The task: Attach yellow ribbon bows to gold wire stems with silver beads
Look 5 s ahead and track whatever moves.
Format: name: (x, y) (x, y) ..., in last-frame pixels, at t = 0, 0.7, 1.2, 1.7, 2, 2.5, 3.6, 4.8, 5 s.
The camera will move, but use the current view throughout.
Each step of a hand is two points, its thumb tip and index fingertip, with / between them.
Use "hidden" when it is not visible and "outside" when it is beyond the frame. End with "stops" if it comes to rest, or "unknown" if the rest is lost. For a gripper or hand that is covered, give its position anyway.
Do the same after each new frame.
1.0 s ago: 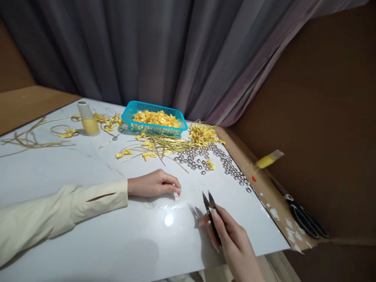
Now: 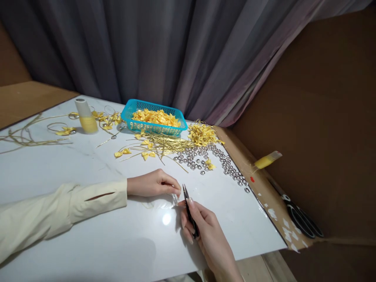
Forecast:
black thread snips: (190, 211) (189, 210) (190, 211) (197, 212) (207, 219) (195, 212) (198, 210) (191, 205) (192, 204)
right hand: (188, 197)/(178, 209) (186, 198)/(178, 208) (187, 198)/(179, 209) (193, 199)/(186, 208) (203, 205)/(193, 216) (193, 198)/(182, 206) (197, 201)/(183, 204) (195, 195)/(184, 206) (195, 195)/(183, 205)

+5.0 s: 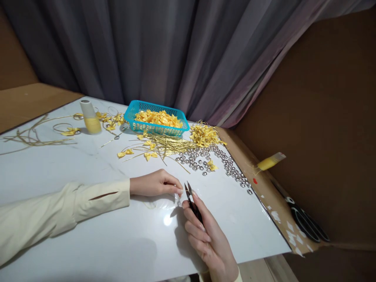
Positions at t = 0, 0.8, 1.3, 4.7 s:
black thread snips: (194, 205) (221, 202) (226, 204) (236, 204)
left hand: (183, 192)/(182, 199) (181, 186)/(182, 194) (181, 183)/(183, 191) (146, 155)/(148, 160)
right hand: (197, 196)/(185, 206) (212, 197)/(210, 209) (222, 202)/(226, 196) (211, 198)/(208, 207)

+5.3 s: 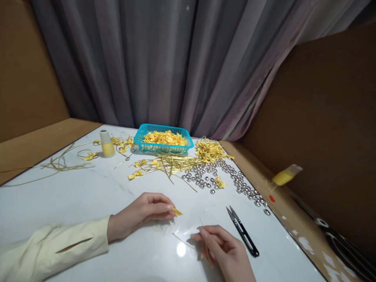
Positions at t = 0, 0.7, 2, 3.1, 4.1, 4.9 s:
yellow ribbon bow: (176, 211) (183, 213) (180, 210) (185, 220) (186, 223) (185, 224)
needle with yellow thread: (202, 225) (199, 225) (201, 225) (187, 231) stops
left hand: (174, 207)/(174, 209) (185, 220)/(181, 214) (185, 214)/(182, 204) (187, 223)/(183, 225) (184, 224)/(183, 231) (184, 223)/(182, 233)
right hand: (199, 228)/(197, 235) (198, 230)/(193, 233) (201, 230)/(197, 234) (196, 234)/(186, 239) (193, 239)/(188, 255) (194, 240)/(190, 258)

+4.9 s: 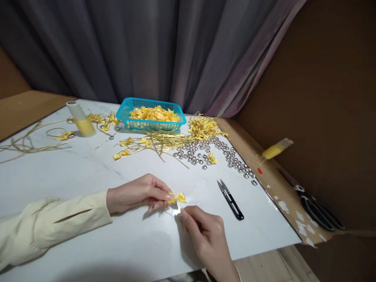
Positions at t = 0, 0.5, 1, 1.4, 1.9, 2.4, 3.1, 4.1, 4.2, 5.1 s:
needle with yellow thread: (179, 208) (180, 212) (182, 207) (186, 206) (183, 206) (186, 203) (179, 208) (180, 208) (180, 208) (179, 205)
left hand: (175, 199)/(173, 207) (178, 204)/(171, 214) (180, 204)/(174, 204) (180, 205)/(175, 204) (182, 204)/(170, 216) (179, 193)/(168, 208) (180, 191)/(167, 204) (180, 197)/(169, 213) (180, 197)/(170, 211) (180, 198)/(171, 210)
right hand: (186, 212)/(182, 227) (185, 215)/(184, 236) (187, 212)/(182, 227) (192, 205)/(184, 212) (188, 207)/(180, 215) (190, 205)/(182, 213) (185, 215)/(179, 224) (184, 217)/(183, 234) (184, 216)/(182, 232) (183, 215)/(178, 225)

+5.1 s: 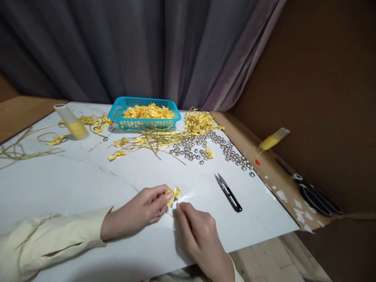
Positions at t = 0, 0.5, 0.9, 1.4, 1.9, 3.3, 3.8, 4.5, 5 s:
yellow ribbon bow: (173, 195) (177, 199) (178, 198) (180, 198) (177, 197) (182, 201) (179, 225) (178, 225) (181, 234)
needle with yellow thread: (177, 202) (178, 203) (178, 202) (179, 202) (177, 200) (177, 201) (174, 209) stops
left hand: (177, 194)/(169, 207) (176, 197)/(171, 214) (175, 199)/(174, 209) (177, 193)/(180, 202) (177, 202)/(177, 215) (177, 202)/(177, 216) (179, 222)/(161, 232) (179, 223)/(164, 231) (178, 227)/(167, 232)
right hand: (182, 211)/(177, 222) (183, 210)/(176, 215) (183, 206)/(175, 213) (186, 212)/(178, 201) (179, 210)/(174, 208) (178, 213)/(171, 216) (176, 209)/(182, 179) (178, 202)/(188, 180) (169, 215)/(186, 232)

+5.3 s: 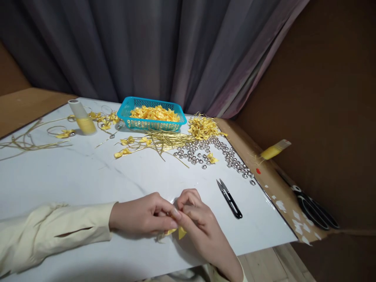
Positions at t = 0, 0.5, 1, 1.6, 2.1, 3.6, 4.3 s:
yellow ribbon bow: (177, 231) (173, 234) (174, 226) (178, 225) (186, 207) (185, 209) (186, 203)
needle with yellow thread: (178, 210) (233, 193) (232, 193) (191, 175) (202, 168) (189, 164) (244, 172)
silver bead: hidden hidden hidden hidden hidden (191, 164) (244, 173)
left hand: (180, 226)/(166, 232) (177, 233)/(159, 238) (177, 226)/(158, 231) (179, 226)/(162, 233) (189, 208)/(174, 218) (189, 211)/(173, 221) (188, 203)/(174, 216)
right hand: (175, 211)/(186, 232) (243, 185)/(238, 194) (234, 181)/(223, 184) (189, 176)/(180, 172) (207, 160)/(202, 164) (192, 169)/(188, 170) (258, 157)/(254, 169)

